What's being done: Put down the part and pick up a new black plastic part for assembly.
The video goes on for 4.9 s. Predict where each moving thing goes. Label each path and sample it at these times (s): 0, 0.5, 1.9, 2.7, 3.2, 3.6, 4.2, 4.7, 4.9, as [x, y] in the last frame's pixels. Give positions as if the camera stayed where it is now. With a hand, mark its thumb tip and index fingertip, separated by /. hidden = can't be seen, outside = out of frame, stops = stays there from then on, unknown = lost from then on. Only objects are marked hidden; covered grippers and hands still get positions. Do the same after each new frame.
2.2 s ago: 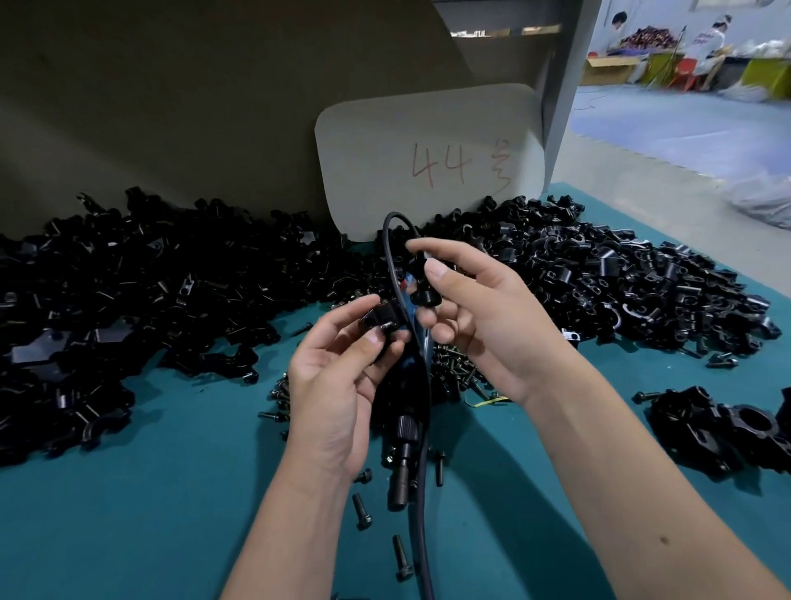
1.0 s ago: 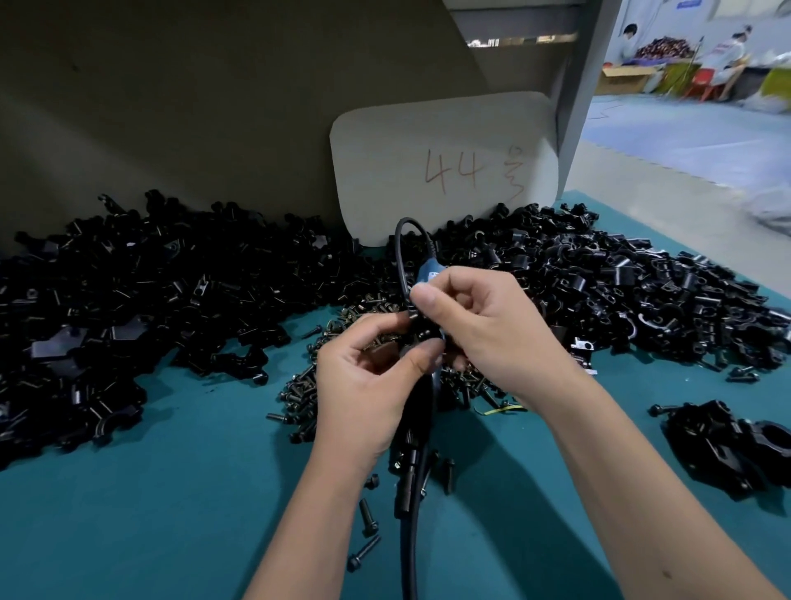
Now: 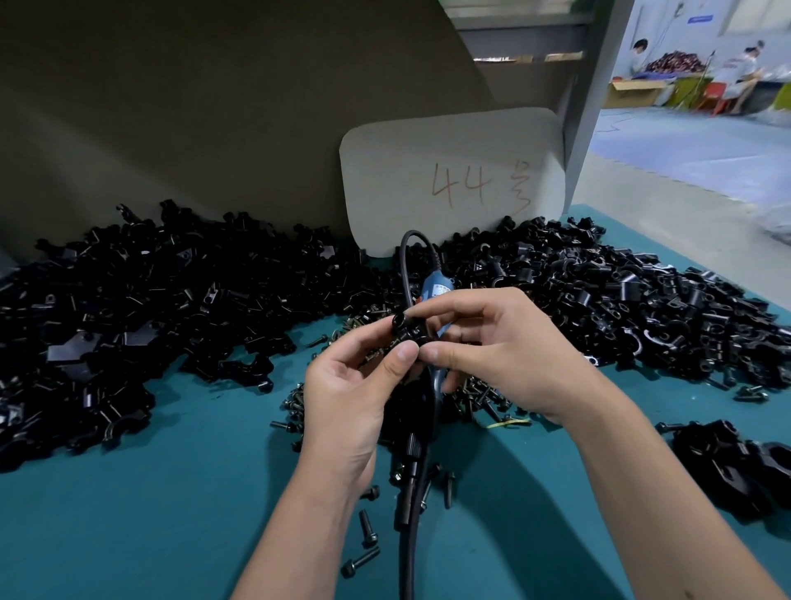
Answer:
blue electric screwdriver: [426, 381] [426, 381] [415, 375] [384, 386] [379, 416] stops
black plastic bracket body: [398, 350] [405, 353] [372, 352] [320, 348] [300, 347] [320, 347] [358, 344] [393, 345] [395, 345]
black half-ring clamp cap: [413, 329] [421, 336] [377, 321] [326, 313] [306, 313] [326, 312] [368, 310] [408, 325] [410, 326]
dark metal screw: hidden hidden hidden hidden [383, 488] [437, 428] [475, 315] [422, 326] [422, 321]
left hand: [418, 343]/[400, 315] [419, 345]/[410, 323] [368, 327]/[374, 326] [310, 318]/[319, 321] [291, 318]/[298, 323] [309, 320]/[315, 322] [357, 325]/[359, 313] [412, 348]/[399, 322] [414, 350]/[402, 324]
right hand: [423, 352]/[408, 317] [436, 346]/[432, 315] [401, 475]/[421, 453] [400, 494]/[393, 464] [388, 498]/[378, 479] [441, 435]/[438, 432] [475, 318]/[464, 322] [426, 317]/[434, 327] [425, 306]/[436, 325]

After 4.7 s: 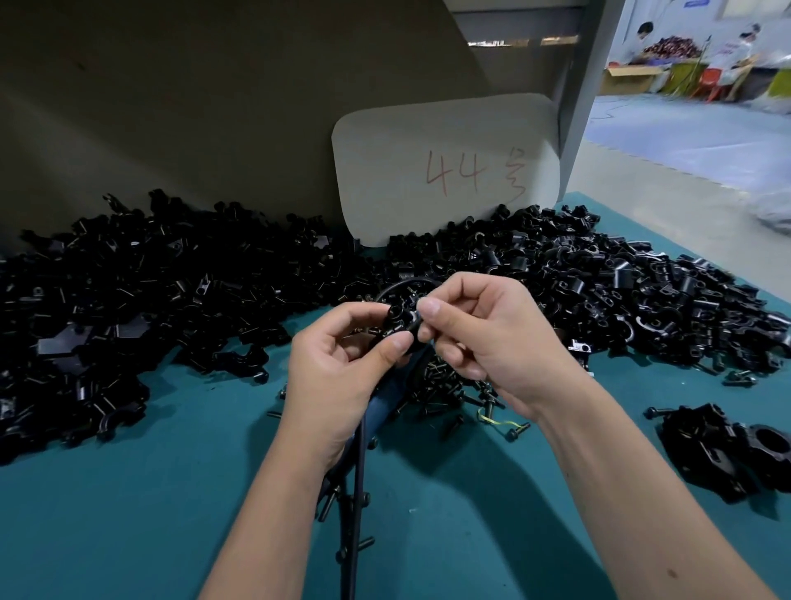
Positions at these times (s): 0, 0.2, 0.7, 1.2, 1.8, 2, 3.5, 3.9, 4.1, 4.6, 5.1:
black plastic bracket body: [388, 334] [390, 334] [384, 337] [385, 337] [387, 339] [383, 339] [388, 345] [383, 345] [384, 339] [362, 325] [373, 328]
black half-ring clamp cap: [403, 314] [405, 314] [396, 319] [397, 321] [401, 326] [398, 325] [400, 327] [395, 328] [398, 328] [371, 305] [384, 309]
dark metal screw: [417, 314] [417, 310] [405, 322] [401, 314] [397, 317] [401, 317] [400, 316] [395, 317] [394, 318] [357, 298] [362, 303]
left hand: [407, 337]/[394, 311] [409, 339]/[397, 313] [399, 331]/[388, 311] [401, 337]/[389, 314] [404, 341]/[395, 318] [395, 336]/[382, 314] [407, 343]/[395, 319] [410, 345]/[397, 316] [403, 331]/[389, 314] [378, 324]/[364, 303] [404, 339]/[388, 316]
right hand: [421, 306]/[429, 316] [420, 295]/[431, 313] [415, 318]/[415, 323] [408, 309]/[413, 317] [403, 301]/[430, 337] [408, 300]/[409, 325] [403, 299]/[430, 361] [404, 300]/[440, 350] [412, 328]/[454, 372] [419, 417]/[431, 409] [444, 293]/[440, 298]

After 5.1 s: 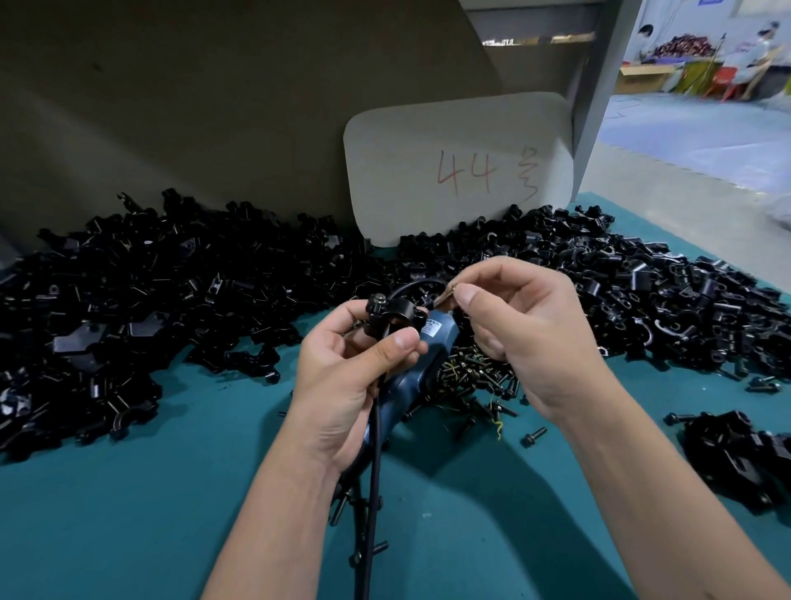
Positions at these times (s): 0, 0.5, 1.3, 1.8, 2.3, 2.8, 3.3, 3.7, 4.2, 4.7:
blue electric screwdriver: [394, 396] [394, 396] [394, 396] [394, 396] [394, 396] [394, 396] [394, 396] [394, 396] [388, 396] [393, 366]
black plastic bracket body: [388, 329] [395, 332] [389, 331] [392, 332] [387, 330] [390, 329] [393, 330] [330, 331] [324, 355] [334, 345]
black half-ring clamp cap: [399, 310] [404, 314] [398, 317] [399, 316] [394, 315] [398, 315] [399, 315] [328, 304] [326, 333] [337, 319]
dark metal screw: [377, 304] [385, 308] [377, 305] [385, 308] [377, 305] [383, 306] [386, 308] [305, 299] [292, 329] [302, 310]
dark metal screw: [442, 297] [424, 308] [412, 307] [414, 309] [412, 305] [414, 305] [415, 306] [349, 299] [336, 326] [351, 311]
left hand: [420, 341]/[403, 317] [426, 353]/[409, 322] [426, 338]/[409, 311] [423, 345]/[414, 318] [415, 343]/[404, 316] [423, 344]/[412, 318] [425, 348]/[406, 319] [343, 316]/[324, 288] [326, 325]/[324, 327] [339, 307]/[340, 315]
right hand: [461, 295]/[457, 299] [435, 313]/[424, 304] [416, 301]/[402, 303] [412, 299]/[421, 317] [418, 296]/[400, 302] [408, 289]/[416, 311] [409, 299]/[425, 316] [390, 306]/[412, 343] [394, 336]/[439, 388] [397, 335]/[406, 349]

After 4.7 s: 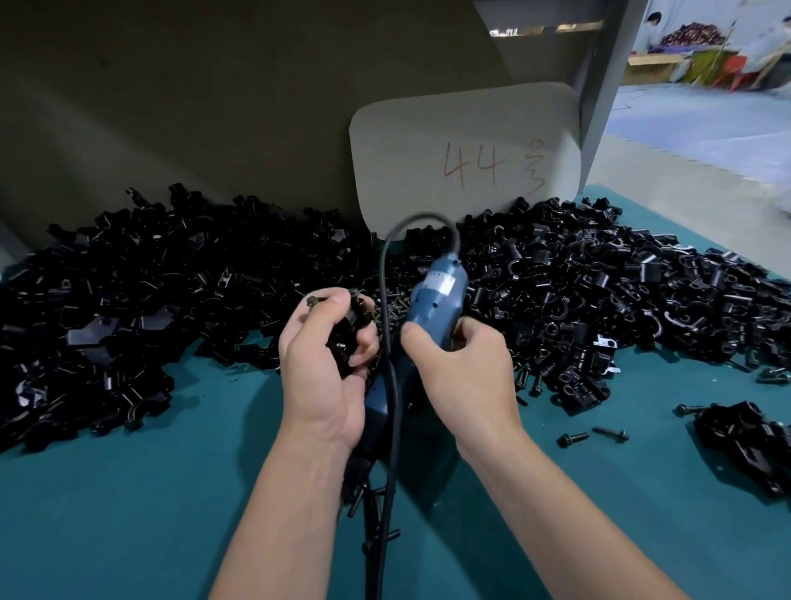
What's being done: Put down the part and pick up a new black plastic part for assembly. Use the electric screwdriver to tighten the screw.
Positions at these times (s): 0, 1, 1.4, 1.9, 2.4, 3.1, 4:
blue electric screwdriver: [405, 356] [554, 320] [598, 285] [626, 278] [611, 271] [607, 283] [598, 288]
black plastic bracket body: [345, 336] [338, 345] [385, 361] [412, 378] [416, 389] stops
black half-ring clamp cap: [347, 310] [337, 316] [389, 340] [421, 364] [425, 378] stops
dark metal screw: [313, 302] [312, 310] [374, 330] [406, 343] [414, 354] [413, 356] [409, 359]
dark metal screw: [361, 303] [357, 308] [410, 344] [438, 363] [442, 383] [440, 383] [436, 385]
left hand: [349, 299]/[350, 307] [356, 307]/[348, 308] [416, 334]/[403, 339] [433, 354]/[426, 359] [439, 368]/[430, 372] [436, 371]/[414, 372] [434, 374]/[409, 373]
right hand: [407, 326]/[415, 341] [525, 245]/[515, 267] [610, 191]/[602, 224] [655, 178]/[647, 219] [605, 184]/[625, 213] [585, 222]/[612, 250] [582, 229]/[602, 250]

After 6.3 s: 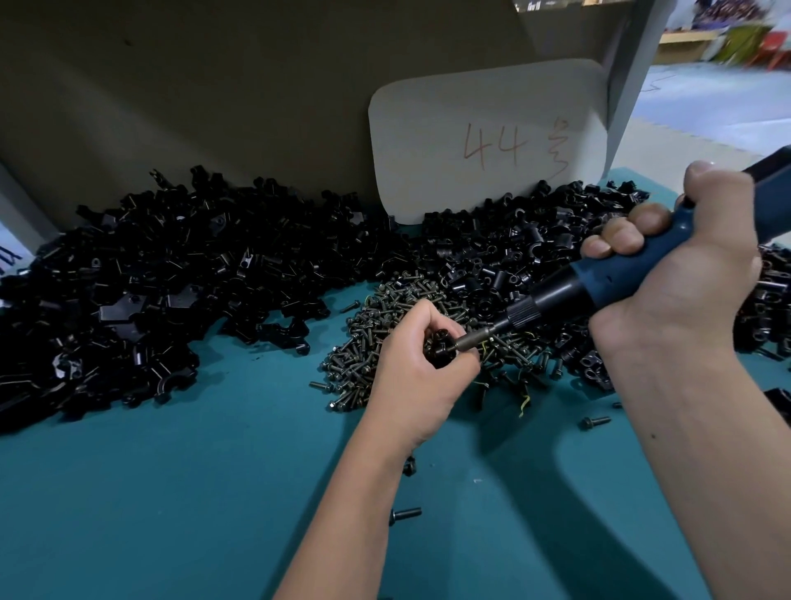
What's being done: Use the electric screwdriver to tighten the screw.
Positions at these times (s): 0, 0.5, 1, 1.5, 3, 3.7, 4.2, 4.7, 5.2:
blue electric screwdriver: hidden [631, 276] [627, 280] [624, 281] [619, 283] [625, 282] [637, 266] [642, 263] [482, 322]
black plastic bracket body: [436, 350] [437, 352] [439, 355] [442, 357] [436, 355] [439, 350] [443, 349] [390, 341] [389, 334]
black half-ring clamp cap: [441, 341] [442, 344] [443, 346] [444, 347] [439, 345] [442, 340] [446, 337] [397, 318] [393, 308]
left hand: [474, 351]/[459, 345] [471, 351]/[457, 345] [471, 352]/[455, 346] [470, 353]/[456, 346] [465, 353]/[451, 343] [469, 350]/[452, 338] [473, 344]/[456, 337] [380, 301]/[399, 315] [364, 290]/[387, 297]

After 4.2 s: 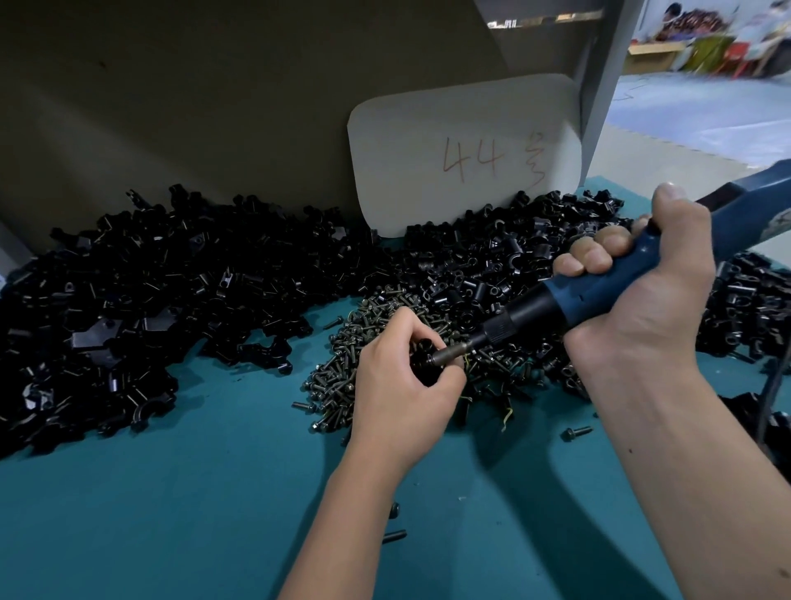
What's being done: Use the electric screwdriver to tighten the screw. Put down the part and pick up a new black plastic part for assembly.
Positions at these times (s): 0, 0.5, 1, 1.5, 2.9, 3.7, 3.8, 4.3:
blue electric screwdriver: [608, 278] [615, 274] [463, 336] [444, 363] stops
black plastic bracket body: [424, 365] [371, 358] [370, 351] [402, 341] [687, 482] stops
black half-ring clamp cap: [426, 353] [378, 335] [374, 325] [404, 316] [680, 448] stops
black half-ring clamp cap: hidden hidden hidden hidden [597, 361] [399, 332] [397, 335] [445, 301]
left hand: [454, 358]/[437, 352] [360, 318]/[380, 331] [344, 308]/[368, 314] [382, 309]/[401, 295] [571, 353]/[612, 347] [316, 354]/[288, 325] [314, 357]/[289, 331] [293, 303]/[324, 312]
right hand: [647, 192]/[637, 230] [625, 184]/[623, 220] [441, 297]/[463, 290] [412, 306]/[422, 342] [579, 385]/[582, 365] [387, 344]/[372, 341] [383, 350]/[368, 336] [440, 275]/[424, 275]

